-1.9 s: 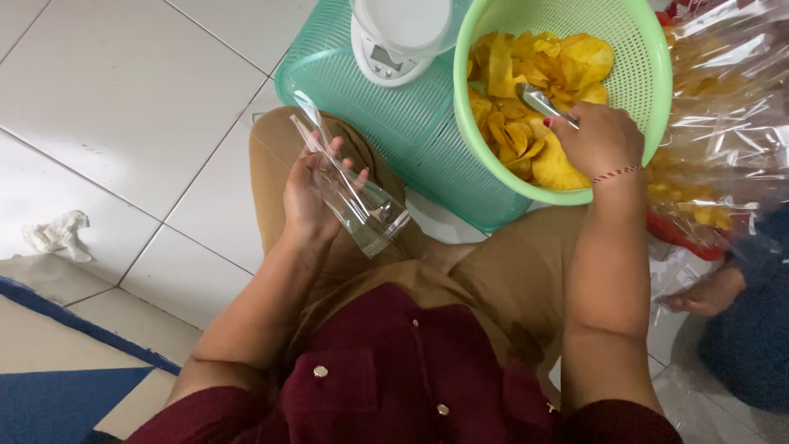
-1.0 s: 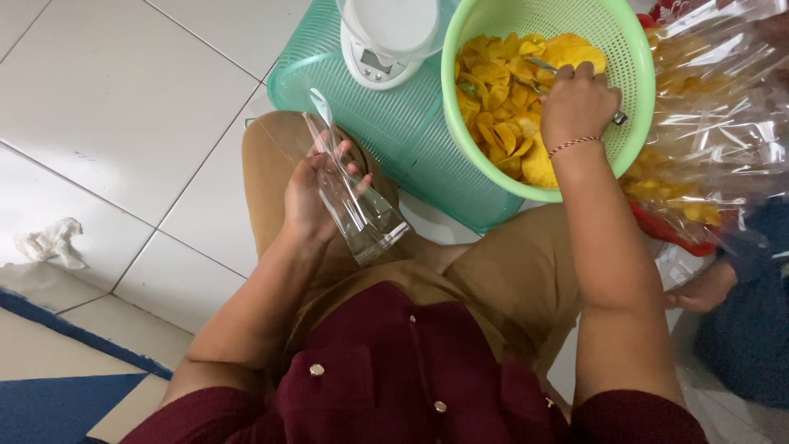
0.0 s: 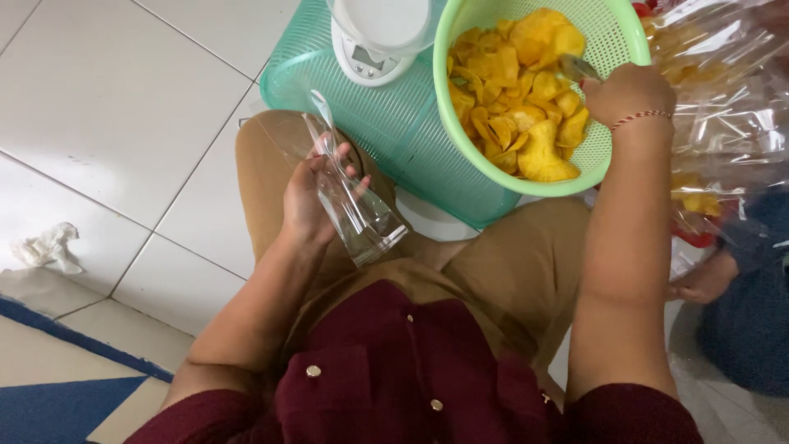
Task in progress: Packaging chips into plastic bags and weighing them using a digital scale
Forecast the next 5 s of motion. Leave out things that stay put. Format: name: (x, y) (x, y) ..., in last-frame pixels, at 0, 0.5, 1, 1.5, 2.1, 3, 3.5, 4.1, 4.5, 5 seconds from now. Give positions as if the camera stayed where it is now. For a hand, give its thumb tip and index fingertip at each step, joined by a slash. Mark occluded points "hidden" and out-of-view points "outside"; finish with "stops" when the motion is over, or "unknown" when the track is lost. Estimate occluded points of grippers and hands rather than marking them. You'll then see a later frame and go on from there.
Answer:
clear plastic bag: (339, 185) (339, 185) (345, 186) (346, 189) (344, 191) (347, 190) (343, 191) (332, 133) (388, 176) (390, 151)
metal tongs: (584, 74) (616, 114) (596, 90) (524, 93) (525, 91) (538, 113) (545, 101) (514, 239) (510, 233) (483, 229)
pointed yellow chip: hidden hidden hidden hidden hidden hidden hidden (458, 210) (452, 200) (434, 196)
left hand: (324, 159)/(327, 138) (326, 161)/(330, 139) (335, 162)/(336, 141) (338, 163)/(341, 140) (335, 165)/(340, 142) (335, 163)/(344, 142) (331, 164)/(339, 143) (325, 124)/(318, 96) (374, 144)/(354, 104) (388, 154)/(367, 118)
right hand: (589, 80)/(615, 94) (610, 128)/(645, 115) (598, 99)/(611, 102) (539, 104)/(536, 114) (536, 103)/(545, 129) (538, 132)/(556, 126) (548, 118)/(557, 123) (522, 258)/(527, 233) (513, 253)/(523, 231) (478, 247)/(495, 219)

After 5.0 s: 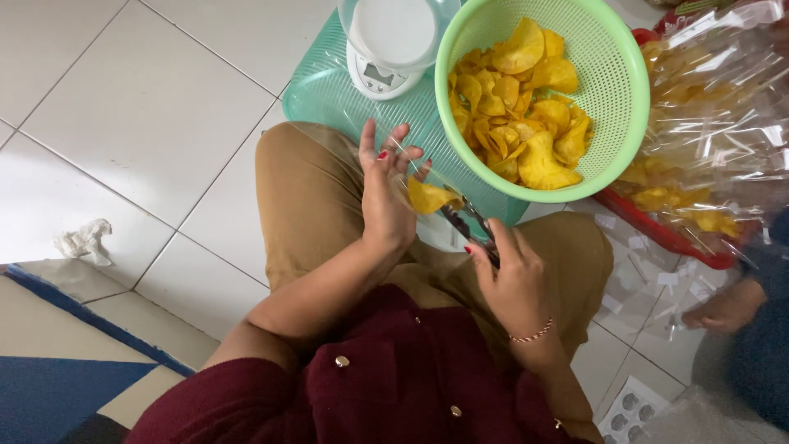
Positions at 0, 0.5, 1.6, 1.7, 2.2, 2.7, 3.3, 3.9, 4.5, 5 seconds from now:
clear plastic bag: (388, 154) (387, 182) (382, 172) (387, 181) (427, 209) (426, 210) (430, 219) (426, 223) (407, 214) (389, 204)
metal tongs: (476, 229) (469, 236) (463, 235) (471, 228) (484, 224) (488, 237) (492, 244) (470, 237) (473, 224) (547, 184)
pointed yellow chip: (429, 197) (406, 200) (384, 169) (385, 168) (421, 198) (420, 182) (413, 196) (404, 192) (369, 156) (346, 153)
left hand: (385, 156)/(369, 125) (380, 160)/(380, 140) (375, 156)/(384, 147) (365, 151)/(391, 151) (399, 181)/(425, 190) (403, 185)/(430, 189) (390, 172)/(423, 182) (385, 187)/(425, 200) (368, 162)/(385, 155) (348, 157)/(358, 151)
right hand: (470, 246)/(487, 220) (465, 252)/(478, 227) (463, 257)/(471, 232) (483, 254)/(479, 247) (460, 234)/(463, 213) (461, 246)/(465, 220) (464, 259)/(465, 227) (445, 247)/(442, 217) (449, 258)/(469, 220) (535, 220)/(528, 196)

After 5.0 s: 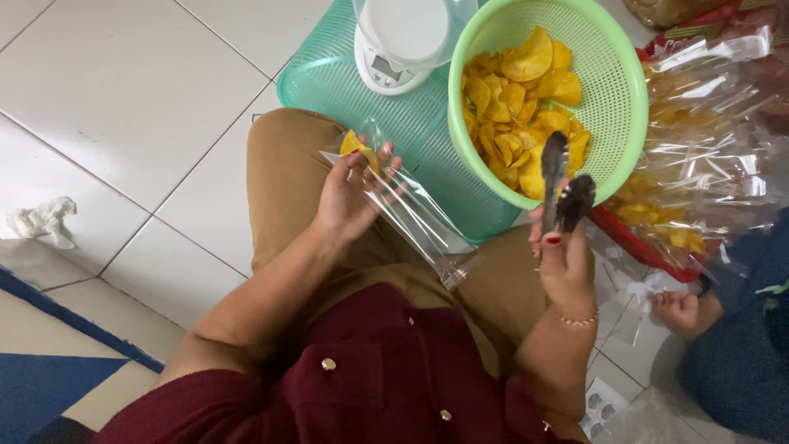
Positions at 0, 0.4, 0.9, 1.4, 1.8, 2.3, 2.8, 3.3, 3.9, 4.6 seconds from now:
clear plastic bag: (397, 203) (389, 198) (382, 196) (378, 192) (406, 187) (432, 221) (438, 214) (434, 208) (437, 212) (425, 205)
metal tongs: (561, 197) (557, 123) (534, 126) (581, 150) (558, 301) (490, 275) (493, 273) (487, 264) (476, 257) (472, 258)
pointed yellow chip: (356, 148) (342, 144) (336, 146) (331, 142) (363, 136) (405, 159) (423, 165) (418, 156) (425, 157) (406, 145)
notched yellow chip: hidden hidden hidden (532, 103) (489, 263) (434, 225) (443, 226) (437, 218) (431, 206) (425, 199)
left hand: (358, 152)/(369, 146) (338, 147)/(348, 133) (330, 146)/(341, 131) (325, 141)/(331, 135) (361, 137)/(365, 125) (414, 173)/(417, 146) (409, 170)/(422, 155) (415, 171)/(425, 149) (417, 170)/(432, 155) (430, 182)/(417, 148)
right hand: (548, 232)/(538, 206) (558, 140)/(574, 136) (537, 132)/(548, 142) (590, 166)/(584, 171) (569, 315)/(560, 296) (498, 288)/(496, 271) (502, 290)/(498, 278) (490, 281)/(489, 270) (476, 270)/(477, 257) (477, 282)/(474, 264)

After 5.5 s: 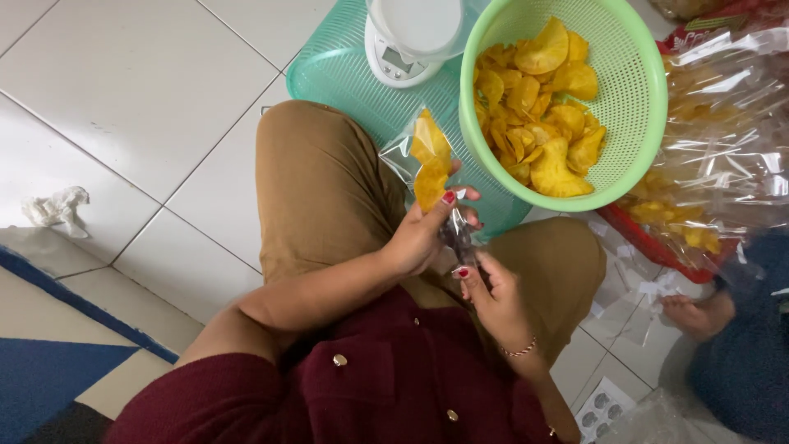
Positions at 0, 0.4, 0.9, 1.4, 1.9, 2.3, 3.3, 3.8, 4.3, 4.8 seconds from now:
clear plastic bag: (434, 197) (423, 181) (440, 199) (429, 202) (428, 202) (424, 207) (425, 214) (428, 220) (411, 207) (399, 199)
metal tongs: (461, 244) (521, 247) (524, 257) (508, 260) (502, 260) (499, 259) (511, 250) (492, 235) (523, 222) (587, 118)
pointed yellow chip: (428, 136) (398, 114) (420, 136) (411, 133) (411, 136) (398, 136) (397, 161) (396, 156) (375, 150) (352, 144)
notched yellow chip: (430, 183) (401, 158) (428, 183) (418, 185) (423, 190) (421, 190) (408, 198) (409, 196) (388, 186) (370, 174)
left hand: (446, 182)/(475, 179) (419, 163)/(435, 153) (450, 205)/(460, 180) (395, 143)/(430, 129) (420, 153)/(436, 145) (406, 148)/(431, 146) (359, 150)/(415, 145) (388, 148)/(391, 132) (365, 139)/(369, 125) (341, 132)/(348, 120)
right hand: (466, 266)/(457, 267) (485, 270)/(498, 241) (488, 255)/(500, 239) (476, 266)/(479, 246) (472, 265)/(475, 246) (469, 266)/(471, 248) (480, 263)/(478, 232) (473, 235)/(488, 219) (494, 238)/(510, 210) (580, 131)/(604, 116)

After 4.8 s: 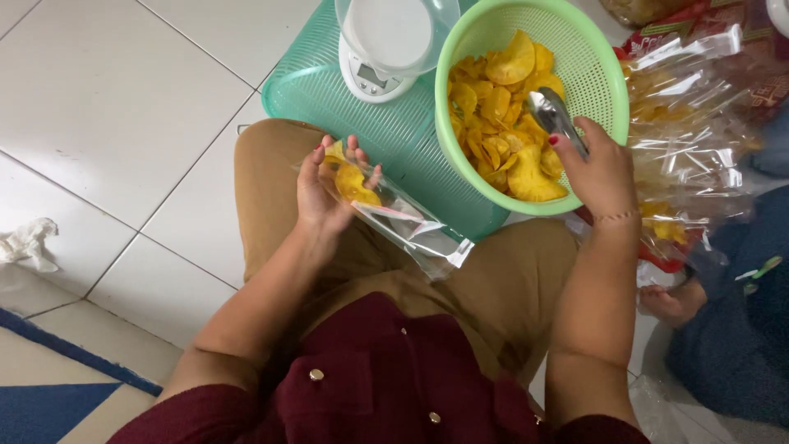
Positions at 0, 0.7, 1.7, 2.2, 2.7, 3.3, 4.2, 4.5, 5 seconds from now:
clear plastic bag: (385, 210) (377, 219) (379, 224) (379, 224) (379, 221) (390, 205) (414, 208) stops
metal tongs: (561, 123) (543, 107) (548, 141) (580, 113) (588, 112) (581, 246) (496, 254) (493, 254) (491, 247)
pointed yellow chip: (335, 158) (330, 158) (338, 160) (336, 158) (338, 156) (340, 148) (370, 156) (367, 156) (374, 157)
notched yellow chip: (355, 186) (350, 193) (354, 196) (351, 197) (352, 196) (361, 182) (393, 190) (392, 190) (402, 198)
small oval yellow chip: hidden hidden hidden (513, 114) (511, 108) (517, 224) (425, 219) (427, 222) (435, 204)
left hand: (324, 147)/(329, 134) (319, 155)/(326, 140) (326, 157)/(333, 150) (324, 157)/(331, 149) (325, 154)/(332, 148) (334, 146)/(332, 141) (385, 172)/(392, 154) (383, 171)/(394, 155) (396, 182)/(382, 156)
right hand: (556, 136)/(577, 120) (535, 114)/(553, 108) (546, 146)/(558, 141) (570, 132)/(592, 107) (558, 124)/(567, 104) (573, 261)/(573, 230) (482, 261)/(497, 235) (482, 268)/(493, 242) (481, 255)/(495, 235)

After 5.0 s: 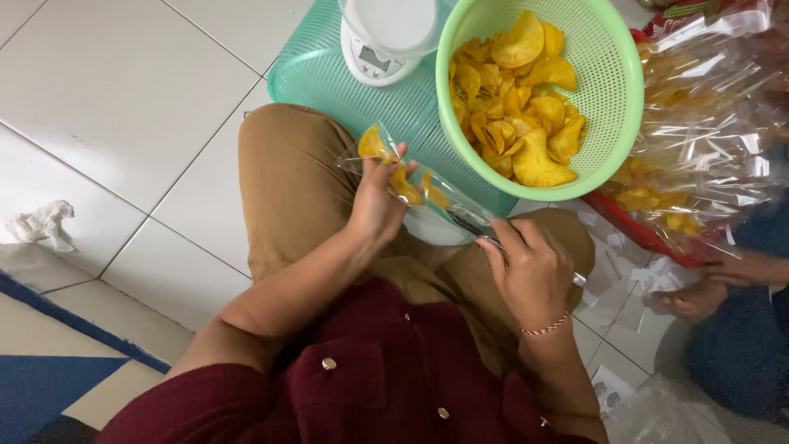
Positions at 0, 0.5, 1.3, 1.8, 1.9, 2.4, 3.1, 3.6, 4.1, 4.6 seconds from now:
clear plastic bag: (419, 195) (412, 189) (418, 218) (393, 203) (381, 194) (370, 190) (388, 22) (389, 35) stops
metal tongs: (491, 234) (503, 233) (488, 231) (502, 242) (521, 235) (567, 216) (605, 225) (624, 246) (598, 179) (522, 96)
pointed yellow chip: (374, 143) (359, 142) (397, 153) (369, 129) (358, 121) (354, 116) outside outside stops
notched yellow chip: (403, 185) (381, 168) (378, 161) (376, 156) (366, 148) (358, 142) hidden hidden hidden hidden
small oval yellow chip: (435, 191) (411, 179) (401, 185) (381, 177) (368, 169) (360, 161) (403, 2) (393, 13) stops
left hand: (396, 169)/(384, 143) (379, 158)/(382, 146) (383, 161)/(401, 160) (364, 146)/(387, 136) (350, 137)/(375, 130) (351, 143)/(372, 124) outside (284, 91)/(296, 86) (286, 108)/(300, 106) (295, 105)/(310, 103)
right hand: (481, 243)/(495, 223) (495, 253)/(514, 221) (461, 249)/(469, 224) (474, 256)/(484, 221) (489, 250)/(503, 209) (545, 231)/(565, 183) (577, 236)/(603, 195) (601, 250)/(624, 210) (617, 192)/(584, 163) (527, 97)/(540, 129)

